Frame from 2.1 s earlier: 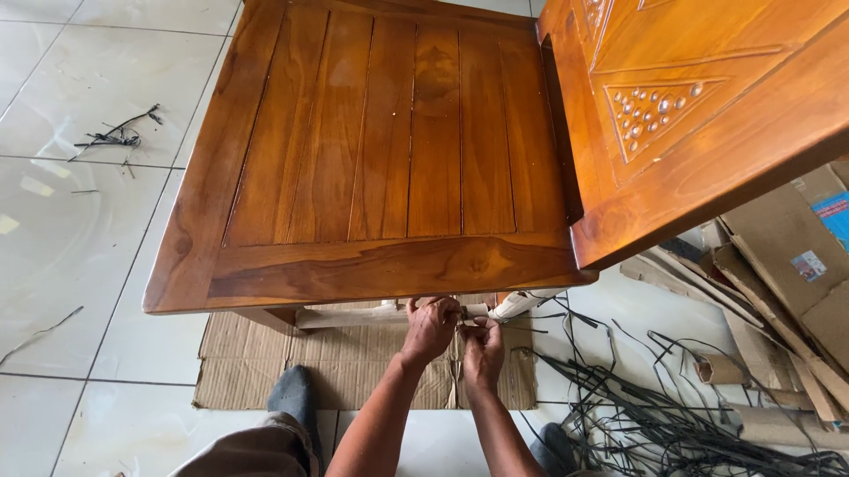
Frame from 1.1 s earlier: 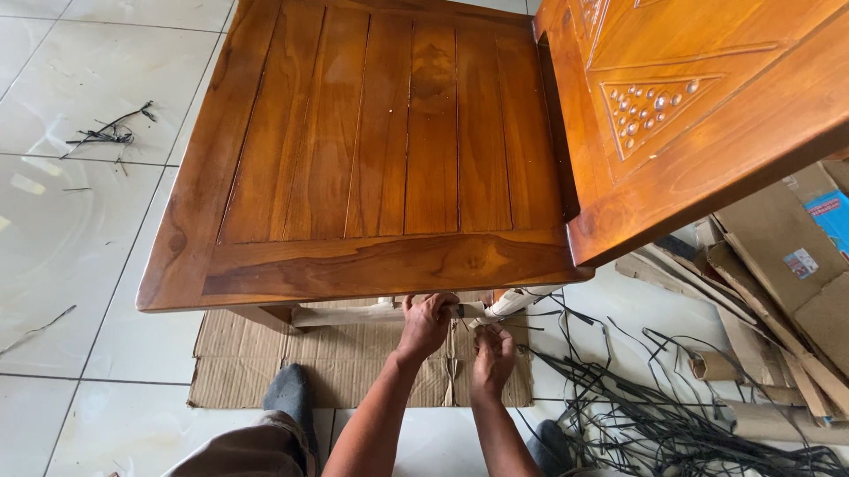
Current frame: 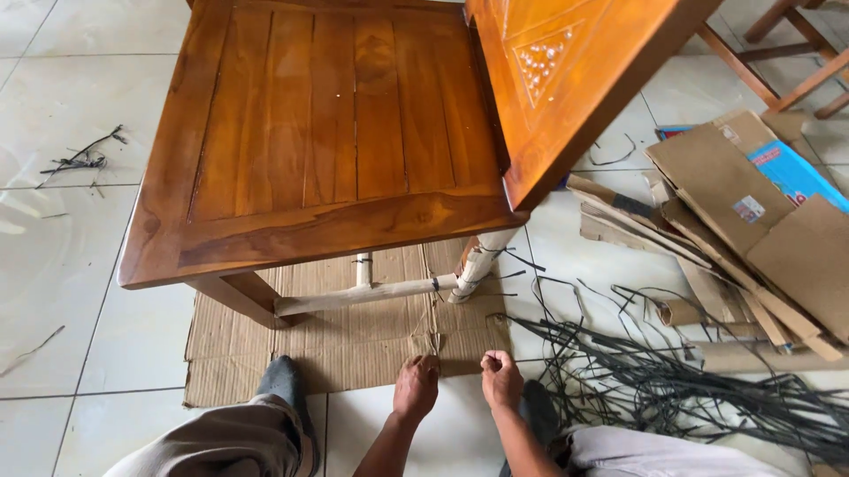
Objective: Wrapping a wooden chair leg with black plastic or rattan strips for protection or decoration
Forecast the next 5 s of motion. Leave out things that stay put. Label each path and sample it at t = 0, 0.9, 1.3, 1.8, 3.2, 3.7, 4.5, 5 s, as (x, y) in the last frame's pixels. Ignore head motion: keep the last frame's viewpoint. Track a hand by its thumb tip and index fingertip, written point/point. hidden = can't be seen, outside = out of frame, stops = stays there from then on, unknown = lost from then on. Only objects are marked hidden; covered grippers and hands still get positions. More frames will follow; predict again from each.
black plastic strip: hidden hidden (551, 375) (516, 339) (415, 343) (396, 312) (393, 317) (386, 301)
left hand: (433, 369)/(436, 366) (449, 377)/(453, 372) (449, 379)/(455, 373) (465, 330)/(468, 330) (387, 283)/(385, 286) (388, 284)/(374, 266) (388, 276)/(382, 271) (382, 284)/(382, 280)
right hand: (485, 362)/(486, 356) (556, 359)/(562, 359) (551, 382)/(551, 383) (518, 311)/(516, 311) (420, 316)/(418, 320) (408, 298)/(400, 295) (397, 295)/(394, 308) (390, 314)/(390, 307)

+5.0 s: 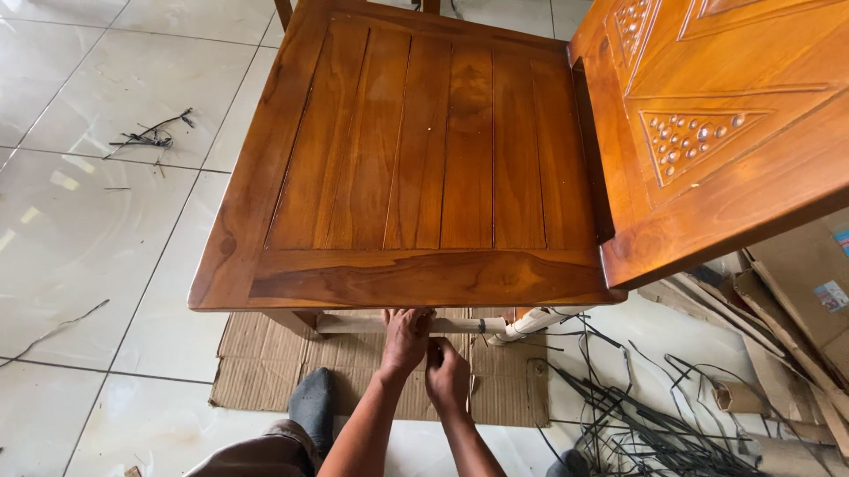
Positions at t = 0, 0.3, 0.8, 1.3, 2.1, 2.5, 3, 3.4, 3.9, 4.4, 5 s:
black plastic strip: (432, 337) (440, 320) (443, 315) (439, 311) (433, 324) (433, 324) (434, 326) (431, 328) (436, 336) (434, 336) (437, 327)
right hand: (433, 350)/(434, 342) (444, 315)/(440, 324) (445, 307)/(443, 311) (465, 297)/(468, 297) (421, 342)/(428, 317) (422, 337)/(426, 325) (435, 327)/(433, 320) (428, 339)/(422, 345) (439, 353)/(443, 354) (434, 352)/(434, 346) (433, 337)/(437, 332)

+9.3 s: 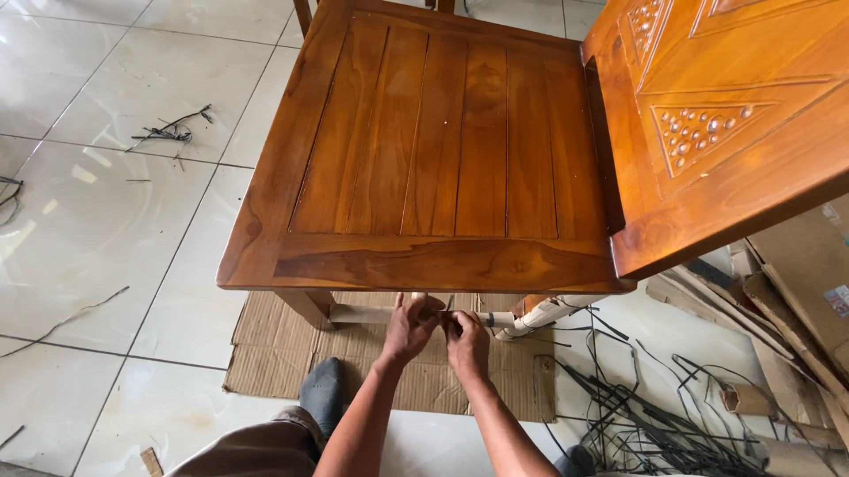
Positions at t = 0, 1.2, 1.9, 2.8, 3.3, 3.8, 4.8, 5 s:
right hand: (448, 323)/(445, 320) (448, 317)/(448, 316) (444, 320)/(443, 318) (446, 325)/(445, 319) (445, 322)/(440, 316) (445, 323)/(441, 317) (453, 353)/(447, 342) (447, 350)/(446, 346)

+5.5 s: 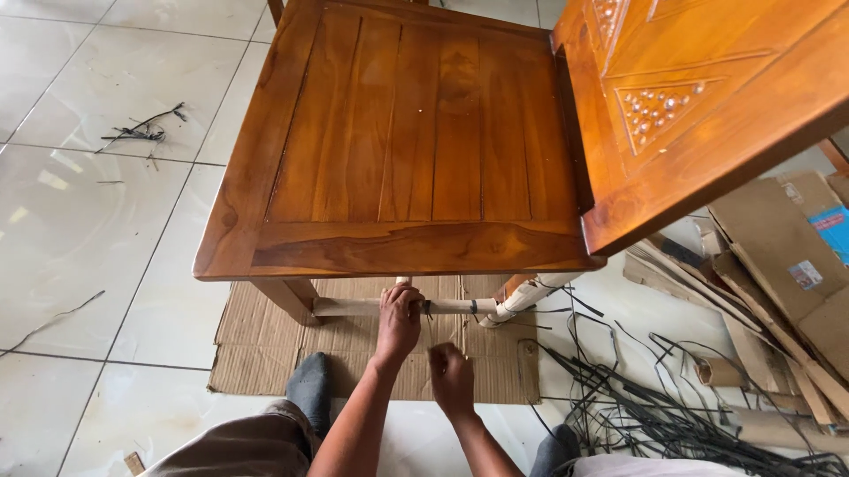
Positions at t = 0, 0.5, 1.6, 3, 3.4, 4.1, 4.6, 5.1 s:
black plastic strip: hidden hidden (586, 398) (436, 368) (415, 362) (409, 359) (399, 327) (397, 336)
left hand: (417, 305)/(420, 300) (428, 341)/(420, 316) (476, 396)/(479, 393) (432, 371)/(435, 369) (415, 367)/(413, 369) (385, 316)/(381, 293) (385, 311)/(380, 304) (391, 297)/(383, 297)
right hand: (430, 355)/(431, 357) (475, 386)/(475, 382) (571, 411)/(572, 405) (437, 378)/(438, 377) (426, 367)/(420, 351) (409, 364)/(409, 371) (406, 331)/(401, 330) (397, 320)/(397, 316)

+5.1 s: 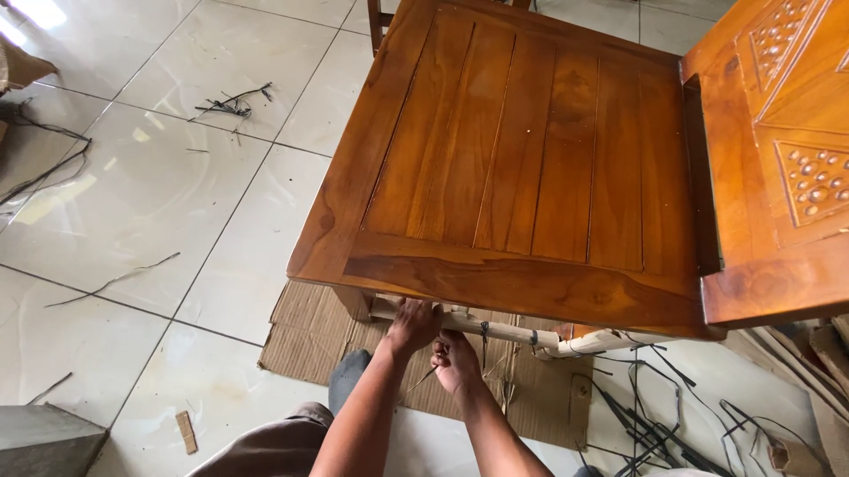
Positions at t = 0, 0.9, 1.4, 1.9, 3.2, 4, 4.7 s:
black plastic strip: (439, 350) (432, 331) (440, 306) (441, 308) (429, 330) (430, 332) (435, 334)
right hand: (441, 333)/(442, 329) (432, 341)/(424, 340) (446, 303)/(443, 304) (445, 290)/(447, 297) (428, 331)/(433, 316) (431, 338)/(423, 348) (436, 343)/(440, 343)

